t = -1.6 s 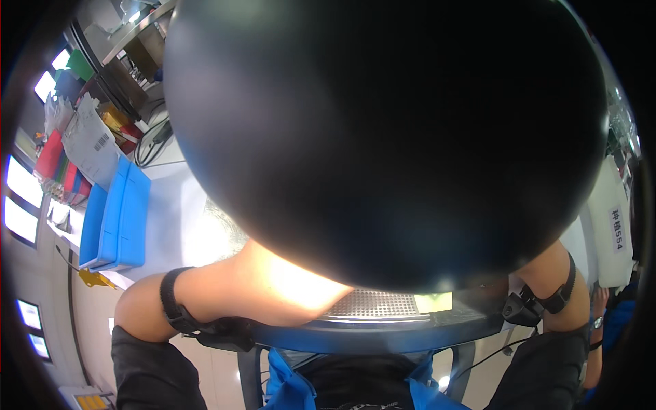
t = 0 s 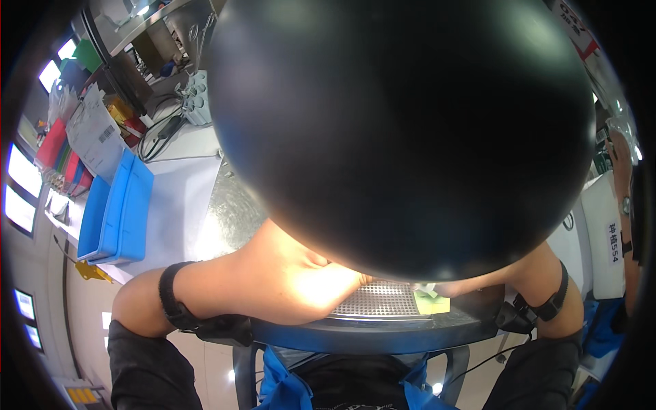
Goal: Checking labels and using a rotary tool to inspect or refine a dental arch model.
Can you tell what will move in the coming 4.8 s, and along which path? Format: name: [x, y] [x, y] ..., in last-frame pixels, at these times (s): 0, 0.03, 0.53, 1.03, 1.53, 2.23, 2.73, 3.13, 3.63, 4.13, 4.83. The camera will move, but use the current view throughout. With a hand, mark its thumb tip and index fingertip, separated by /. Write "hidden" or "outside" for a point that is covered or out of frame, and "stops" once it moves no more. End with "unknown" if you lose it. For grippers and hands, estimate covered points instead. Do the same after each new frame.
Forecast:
gray rotary handpiece: [424, 288] [424, 287] [423, 272] [421, 259] [420, 247] [419, 245] [415, 249] [406, 271] [429, 286] [420, 286] [408, 285]
left hand: [364, 270]/[387, 268] [364, 270]/[385, 267] [351, 266]/[364, 271] [351, 265]/[374, 255] [363, 266]/[380, 243] [365, 265]/[372, 234] [361, 264]/[374, 239] [364, 270]/[384, 258] [353, 273]/[376, 272] [341, 271]/[376, 264] [357, 268]/[387, 273]
right hand: [424, 261]/[432, 217] [425, 262]/[434, 217] [418, 261]/[422, 219] [419, 260]/[450, 231] [410, 265]/[439, 237] [405, 274]/[443, 239] [405, 275]/[440, 236] [412, 262]/[452, 227] [415, 269]/[425, 227] stops

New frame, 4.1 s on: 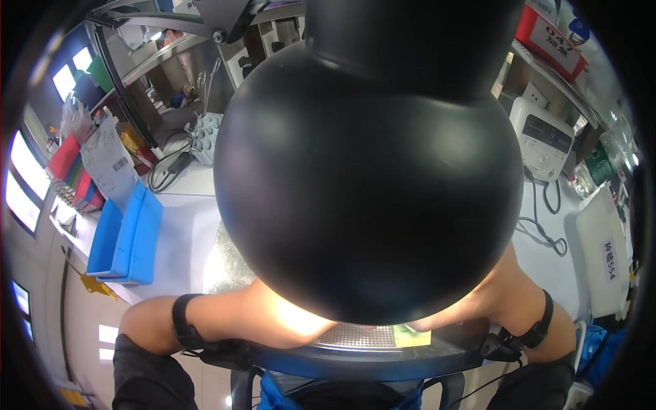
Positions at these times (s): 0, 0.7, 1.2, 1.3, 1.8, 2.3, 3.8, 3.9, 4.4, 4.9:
left hand: [335, 307]/[366, 301] [348, 305]/[373, 310] [346, 303]/[371, 305] [344, 302]/[366, 303] [350, 301]/[367, 296] [339, 308]/[350, 301] [348, 302]/[361, 298] [350, 303]/[362, 296] [347, 305]/[359, 295] [350, 303]/[365, 298]
right hand: [403, 309]/[410, 268] [404, 308]/[409, 268] [408, 303]/[416, 262] [411, 302]/[418, 261] [412, 296]/[413, 264] [406, 299]/[410, 263] [408, 303]/[409, 271] stops

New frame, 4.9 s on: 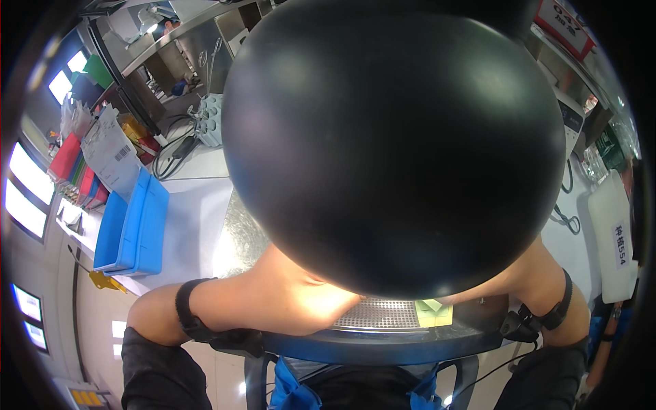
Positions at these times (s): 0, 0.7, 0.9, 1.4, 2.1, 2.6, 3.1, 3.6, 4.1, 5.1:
left hand: [369, 282]/[385, 275] [355, 280]/[371, 276] [351, 284]/[364, 277] [352, 297]/[364, 286] [341, 294]/[355, 292] [345, 306]/[360, 297] [353, 301]/[361, 298] [365, 301]/[384, 284] [356, 294]/[377, 278] [354, 293]/[367, 285]
right hand: [429, 282]/[431, 245] [427, 281]/[428, 248] [428, 281]/[426, 249] [431, 283]/[431, 254] [426, 281]/[430, 253] [428, 280]/[429, 252] [421, 275]/[424, 242] [425, 280]/[427, 249] [426, 284]/[430, 251] [418, 295]/[434, 255]

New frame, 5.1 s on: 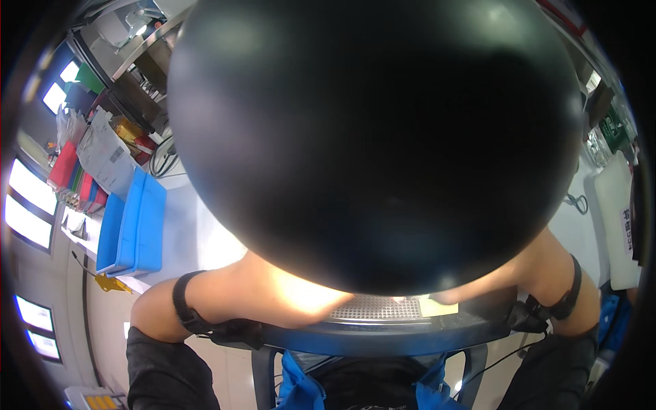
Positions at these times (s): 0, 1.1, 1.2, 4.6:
right hand: [417, 279]/[432, 235] [441, 258]/[438, 220] [446, 261]/[443, 223] [440, 240]/[455, 188]

